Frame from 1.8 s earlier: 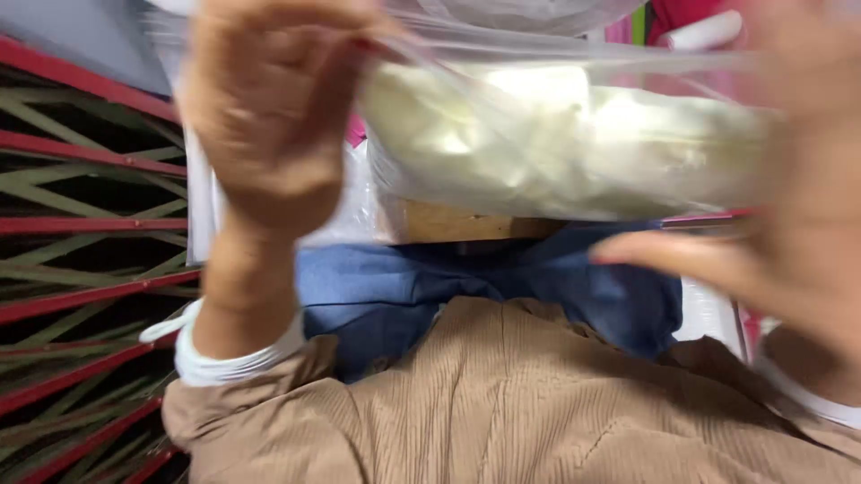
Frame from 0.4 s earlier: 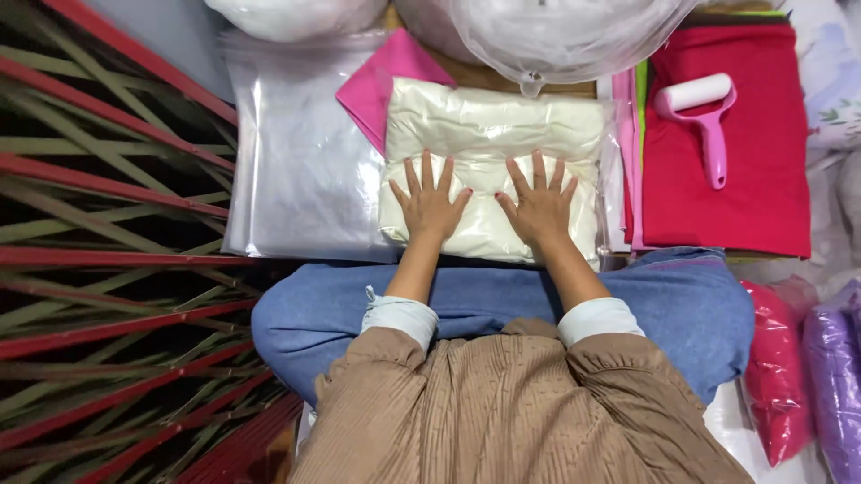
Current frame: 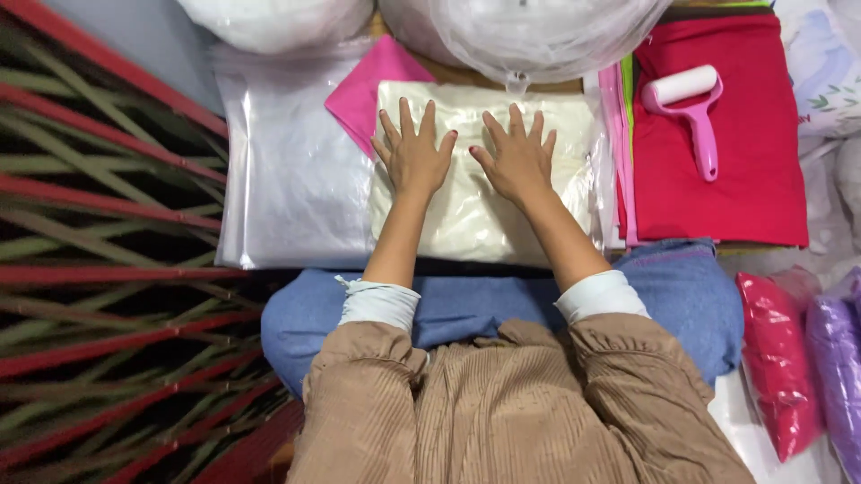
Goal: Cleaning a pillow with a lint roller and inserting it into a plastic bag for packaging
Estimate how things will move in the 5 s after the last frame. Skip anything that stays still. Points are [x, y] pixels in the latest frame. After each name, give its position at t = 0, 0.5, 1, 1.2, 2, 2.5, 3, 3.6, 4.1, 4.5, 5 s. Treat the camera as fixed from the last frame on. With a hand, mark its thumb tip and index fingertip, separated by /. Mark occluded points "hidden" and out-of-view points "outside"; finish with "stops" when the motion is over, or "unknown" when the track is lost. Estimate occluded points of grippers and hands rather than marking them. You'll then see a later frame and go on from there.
cream pillow in clear plastic zip bag: [487, 172] [484, 158] [493, 146] [491, 162] [448, 122] [441, 118] [421, 152] [390, 151] [381, 150] [372, 149] [390, 148]
left hand: [454, 136]/[431, 107] [454, 126]/[428, 91] [402, 158]/[368, 139] [399, 167]/[393, 163] [518, 236]/[504, 177] [512, 216]/[518, 186] [322, 147]/[279, 139] [277, 184]/[253, 189] [287, 172]/[264, 177] [289, 165]/[282, 166] [257, 162]/[274, 160]
right hand: [472, 150]/[486, 117] [471, 126]/[488, 86] [552, 153]/[579, 115] [561, 168]/[567, 137] [540, 183]/[543, 178] [471, 187]/[462, 169] [352, 171]/[328, 142] [291, 166]/[300, 159] [294, 166]/[275, 156] [279, 151]/[264, 124] [332, 112]/[333, 76]

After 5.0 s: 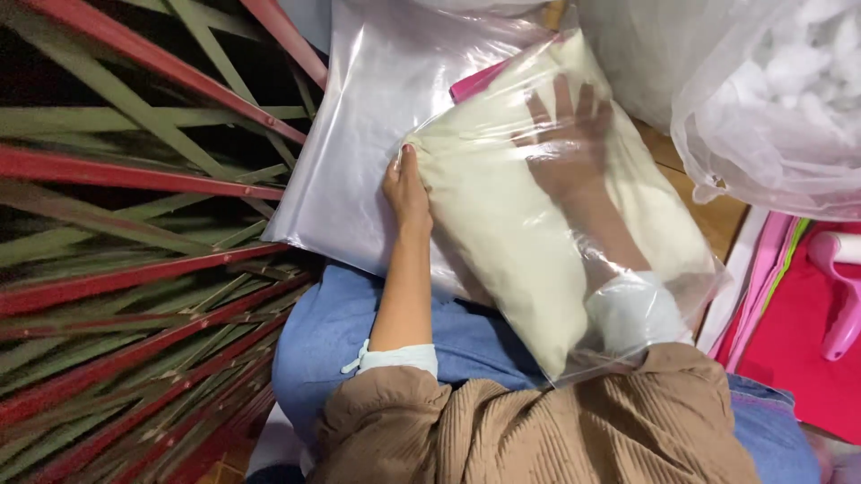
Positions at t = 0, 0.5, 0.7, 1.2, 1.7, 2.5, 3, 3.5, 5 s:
cream pillow in clear plastic zip bag: [558, 208] [563, 217] [590, 228] [602, 229] [594, 217] [581, 192] [565, 178] [563, 186] [569, 175]
left hand: [407, 156]/[418, 156] [442, 164]/[385, 149] [505, 185]/[485, 143] [542, 206]/[521, 159] [616, 195]/[611, 146] [540, 155]/[499, 121] [516, 157]/[479, 124] [508, 159]/[472, 125] [574, 252]/[557, 201]
right hand: [514, 139]/[531, 98] [529, 180]/[547, 123] [566, 198]/[579, 154] [586, 266]/[604, 225] [551, 307]/[544, 269] [567, 172]/[582, 132] [521, 114]/[528, 66] [538, 142]/[562, 89] [600, 256]/[608, 222]

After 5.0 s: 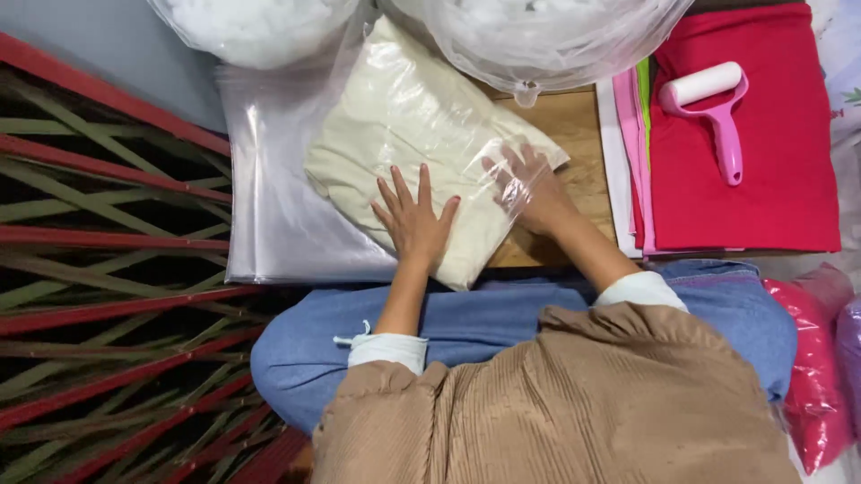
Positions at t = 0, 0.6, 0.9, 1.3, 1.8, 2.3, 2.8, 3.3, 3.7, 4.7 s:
cream pillow in clear plastic zip bag: [428, 152] [450, 150] [492, 207] [556, 136] [608, 88] [656, 129] [657, 103] [674, 86] [706, 56] [697, 71]
left hand: [462, 211]/[428, 177] [369, 237]/[373, 206] [264, 224]/[248, 194] [277, 22]/[268, 10] [439, 123]/[433, 66] [529, 208]/[539, 127] [520, 164]/[515, 153] [500, 137]/[505, 122] [500, 132]/[501, 110] [499, 141]/[505, 91]
right hand: [494, 203]/[489, 172] [575, 135]/[583, 120] [708, 90]/[728, 72] outside [612, 76]/outside [672, 10]/[698, 15] [670, 7]/outside [558, 156]/[571, 139] [576, 96]/[587, 92] [543, 115]/[548, 109]

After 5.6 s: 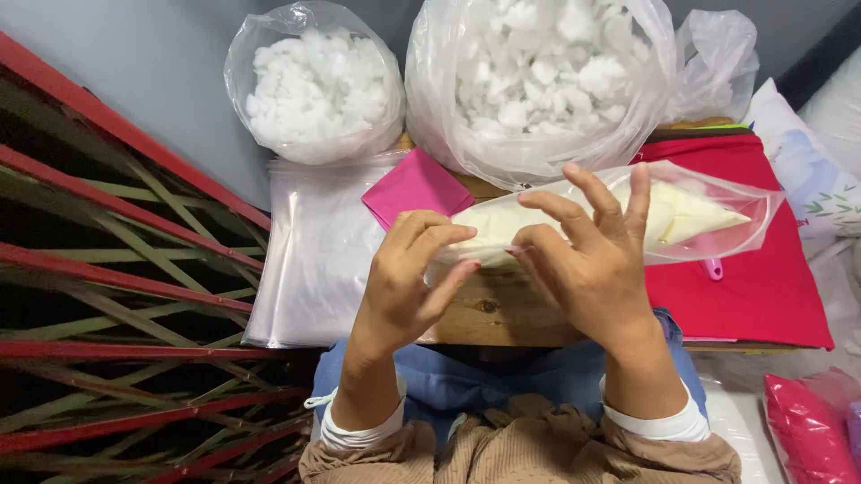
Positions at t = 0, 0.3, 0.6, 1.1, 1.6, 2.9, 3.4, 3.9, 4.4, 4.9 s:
cream pillow in clear plastic zip bag: [599, 219] [563, 216] [480, 208] [468, 217] [463, 223] [428, 246] [430, 244] [436, 247] [445, 249] [470, 249]
left hand: [467, 261]/[468, 238] [431, 241]/[434, 226] [349, 200]/[344, 192] [317, 187]/[319, 190] [364, 208]/[324, 183] [540, 221]/[535, 215] [555, 226]/[550, 222] [569, 227]/[562, 230] [561, 229]/[555, 224] [560, 234]/[555, 228]
right hand: [512, 236]/[525, 235] [561, 217]/[576, 209] [615, 211]/[648, 160] [632, 176]/[646, 169] [616, 195]/[649, 178] [598, 222]/[638, 186] [594, 225]/[627, 199] [586, 228]/[618, 202] [586, 228]/[620, 201] [599, 227]/[629, 206]

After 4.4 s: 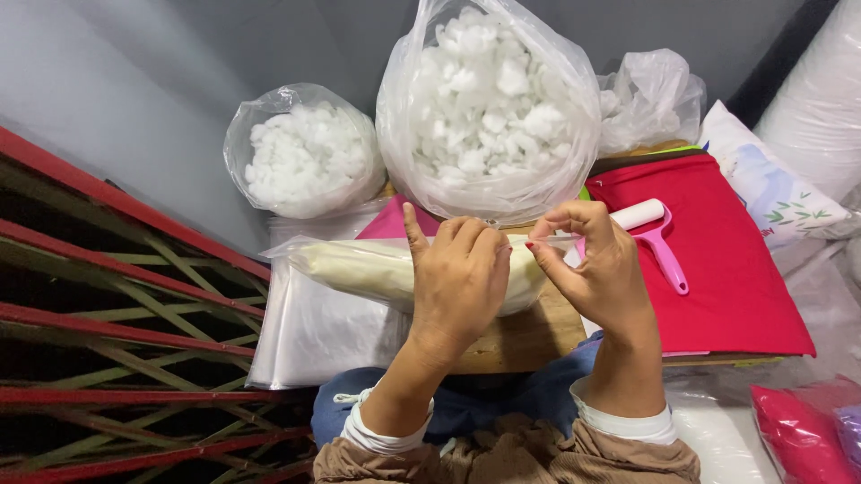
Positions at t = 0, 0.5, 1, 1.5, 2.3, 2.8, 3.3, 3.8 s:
cream pillow in clear plastic zip bag: [414, 273] [434, 271] [457, 270] [469, 272] [490, 270] [499, 272] [502, 274] [508, 274]
left hand: [507, 246]/[501, 242] [507, 249]/[501, 245] [502, 250]/[495, 250] [503, 250]/[494, 251] [498, 250]/[492, 251] [494, 252]/[490, 252] stops
right hand: [531, 242]/[551, 217] [541, 241]/[556, 220] [548, 238]/[557, 217] [543, 238]/[550, 220] [535, 239]/[538, 229] [529, 241]/[534, 233] [524, 242]/[528, 234] [519, 242]/[521, 237]

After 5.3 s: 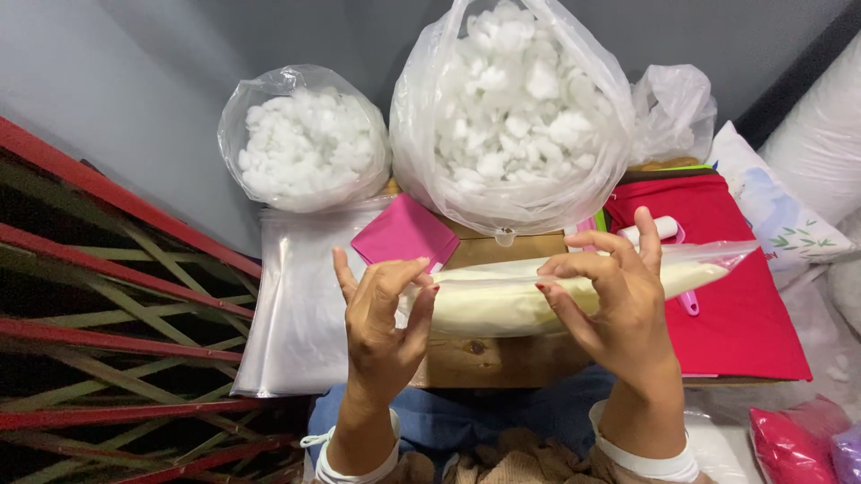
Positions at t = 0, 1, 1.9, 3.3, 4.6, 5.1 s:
cream pillow in clear plastic zip bag: [545, 293] [549, 291] [555, 294] [565, 298] [552, 302] [488, 282]
left hand: [439, 287]/[431, 264] [420, 303]/[402, 262] [433, 306]/[417, 261] [442, 313]/[450, 280] [441, 304]/[458, 275] [392, 266]/[389, 238]
right hand: [546, 277]/[560, 263] [519, 285]/[530, 274] [515, 287]/[523, 281] [477, 312]/[480, 303] [485, 299]/[486, 296] [586, 236]/[609, 221]

